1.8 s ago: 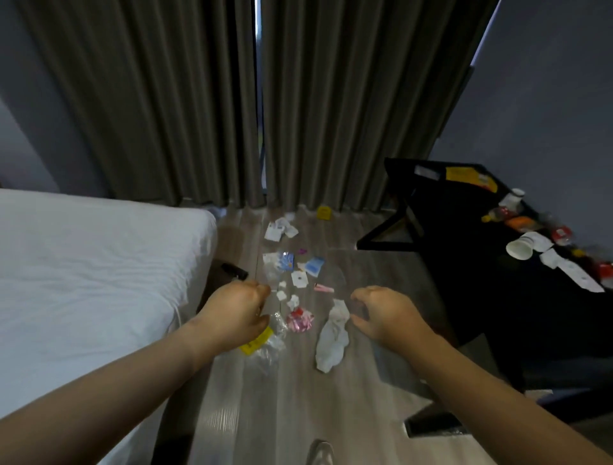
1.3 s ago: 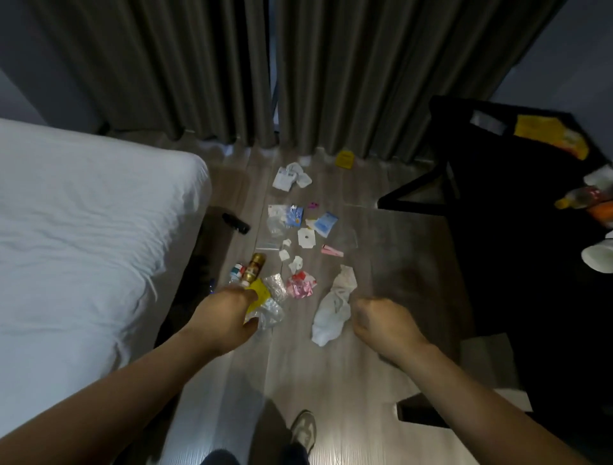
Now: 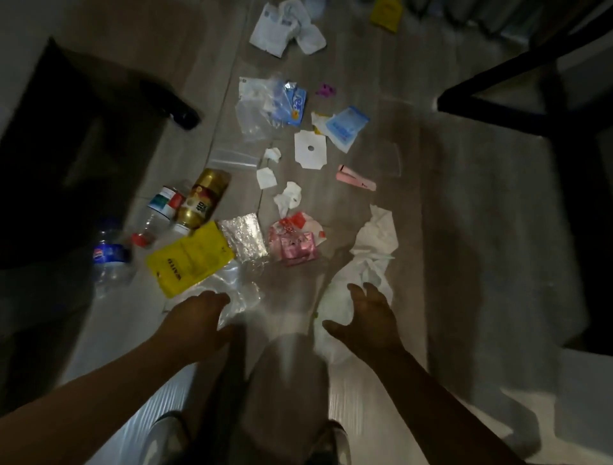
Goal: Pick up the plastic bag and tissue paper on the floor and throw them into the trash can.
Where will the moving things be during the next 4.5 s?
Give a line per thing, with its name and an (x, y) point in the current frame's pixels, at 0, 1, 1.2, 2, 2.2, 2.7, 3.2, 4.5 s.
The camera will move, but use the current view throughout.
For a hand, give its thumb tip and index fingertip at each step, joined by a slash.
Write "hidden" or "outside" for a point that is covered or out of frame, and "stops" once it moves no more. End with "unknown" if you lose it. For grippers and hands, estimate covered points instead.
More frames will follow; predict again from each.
clear and yellow plastic bags: (218, 268) (221, 260) (223, 263) (223, 268) (224, 269) (231, 279) (237, 281) hidden
crumpled white plastic bag: (345, 302) (345, 302) (345, 302) (345, 302) (345, 302) (318, 308) (313, 310) hidden
left hand: (238, 321)/(232, 290) (244, 302)/(239, 265) (236, 301)/(231, 250) (254, 279)/(244, 244) (253, 271)/(242, 249) (242, 260)/(237, 259) (247, 253)/(241, 256) unknown
right hand: (322, 318)/(352, 278) (302, 315)/(333, 268) (299, 310)/(324, 265) (299, 308)/(322, 266) (299, 307)/(322, 266) (299, 307)/(321, 267) (314, 289)/(316, 284) unknown

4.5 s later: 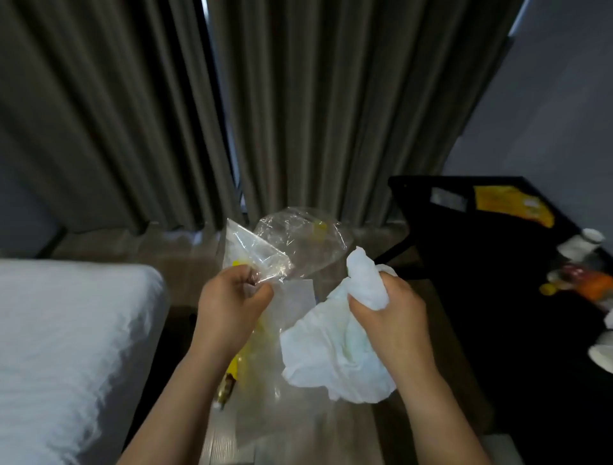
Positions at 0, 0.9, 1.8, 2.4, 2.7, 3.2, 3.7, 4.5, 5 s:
clear and yellow plastic bags: (268, 331) outside hidden hidden hidden hidden hidden hidden hidden
left hand: (267, 283)/(252, 296) outside unknown

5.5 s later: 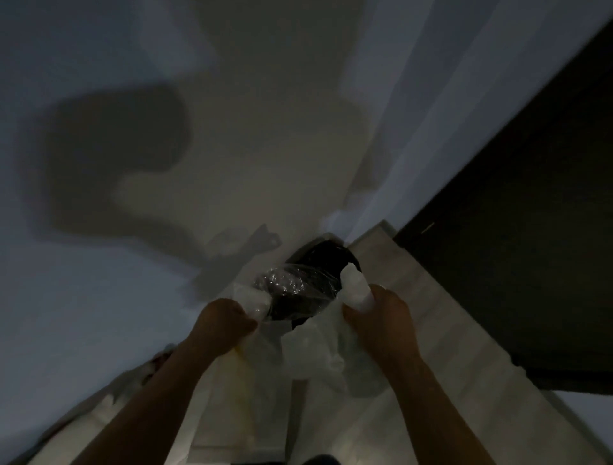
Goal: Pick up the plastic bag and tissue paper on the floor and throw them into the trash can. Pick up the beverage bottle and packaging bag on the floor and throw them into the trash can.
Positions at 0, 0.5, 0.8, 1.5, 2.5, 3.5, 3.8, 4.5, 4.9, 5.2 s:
clear and yellow plastic bags: (251, 364) (260, 338) (267, 338) (280, 330) hidden hidden hidden hidden hidden hidden
crumpled white plastic bag: (332, 343) (314, 311) (315, 314) (311, 329) (272, 325) (282, 348) (282, 348) hidden hidden hidden
left hand: (255, 320)/(242, 328) (254, 303)/(250, 307) (262, 309)/(258, 313) (275, 309)/(263, 309) (243, 337)/(241, 332) (255, 415)/(231, 403) outside unknown
right hand: (349, 295)/(355, 307) (317, 285)/(325, 277) (315, 291)/(322, 288) (313, 311)/(321, 297) (277, 334)/(277, 321) (280, 364)/(257, 347) outside unknown

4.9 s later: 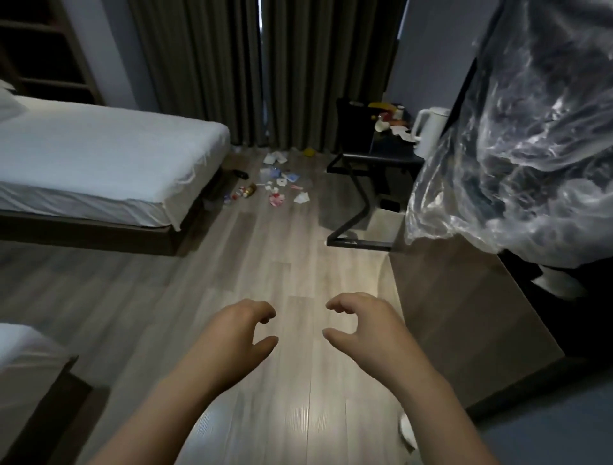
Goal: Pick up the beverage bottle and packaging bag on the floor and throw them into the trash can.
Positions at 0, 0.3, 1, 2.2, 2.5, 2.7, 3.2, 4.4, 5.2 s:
left hand: (281, 330)/(280, 304) (266, 258)/(263, 243) (208, 166)/(208, 161) (218, 113)/(219, 113) (220, 106)/(222, 106) (226, 105)/(227, 105) (248, 105)/(248, 105) (260, 191)/(261, 188) (256, 194)/(257, 192)
right hand: (324, 329)/(323, 304) (301, 252)/(298, 236) (236, 167)/(238, 160) (239, 113)/(241, 113) (236, 109)/(238, 108) (240, 109)/(241, 107) (262, 108)/(263, 108) (273, 198)/(276, 189) (273, 202)/(272, 188)

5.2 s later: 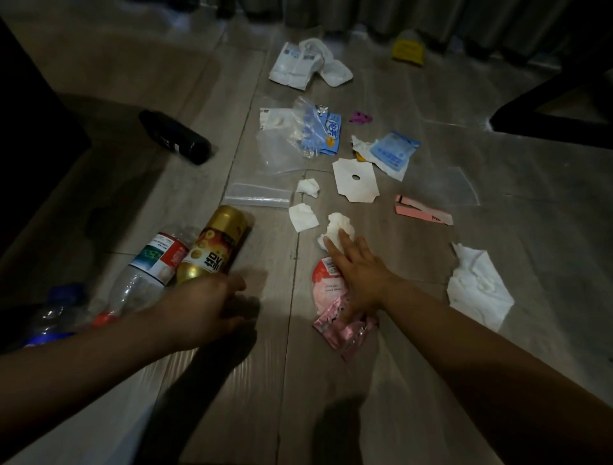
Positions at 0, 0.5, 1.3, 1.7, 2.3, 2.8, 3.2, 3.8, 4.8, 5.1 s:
gold latte bottle: (211, 251) (211, 251) (210, 254) (217, 248) (214, 192) hidden hidden hidden hidden hidden
pink and red wrappers: (340, 307) (335, 298) (309, 303) (317, 297) (352, 199) hidden hidden hidden hidden hidden
left hand: (247, 314)/(253, 283) (239, 322)/(245, 294) (202, 282)/(195, 247) (231, 262)/(207, 239) (229, 184)/(201, 159) unknown
right hand: (336, 322)/(327, 237) (328, 301)/(329, 258) (292, 288)/(297, 279) (301, 282)/(306, 275) (340, 157)/(350, 155) unknown

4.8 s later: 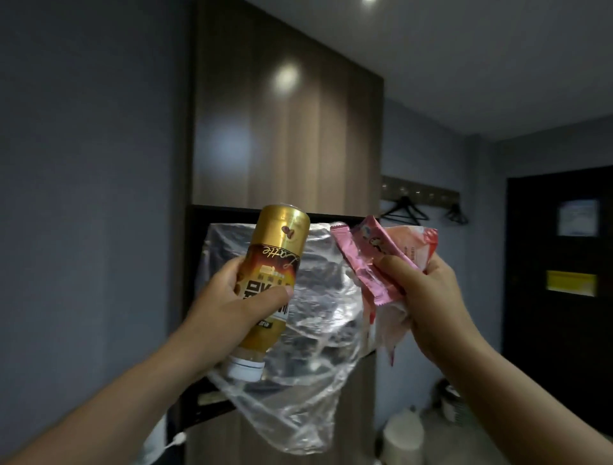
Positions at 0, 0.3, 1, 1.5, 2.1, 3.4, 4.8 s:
gold latte bottle: (268, 290) (370, 284) (389, 288) (443, 296) (458, 296) (481, 305) (460, 350)
pink and red wrappers: (385, 273) (465, 277) (445, 285) (498, 291) (504, 297) (515, 307) (487, 346)
left hand: (292, 293)/(281, 268) (390, 288)/(373, 267) (396, 289)/(394, 278) (451, 295)/(447, 290) (466, 295)/(462, 293) (487, 301)/(479, 305) (463, 350)/(458, 352)
right hand: (377, 262)/(373, 255) (458, 266)/(458, 257) (443, 276)/(444, 267) (496, 282)/(500, 277) (503, 292)/(505, 287) (515, 303)/(515, 302) (488, 345)/(486, 343)

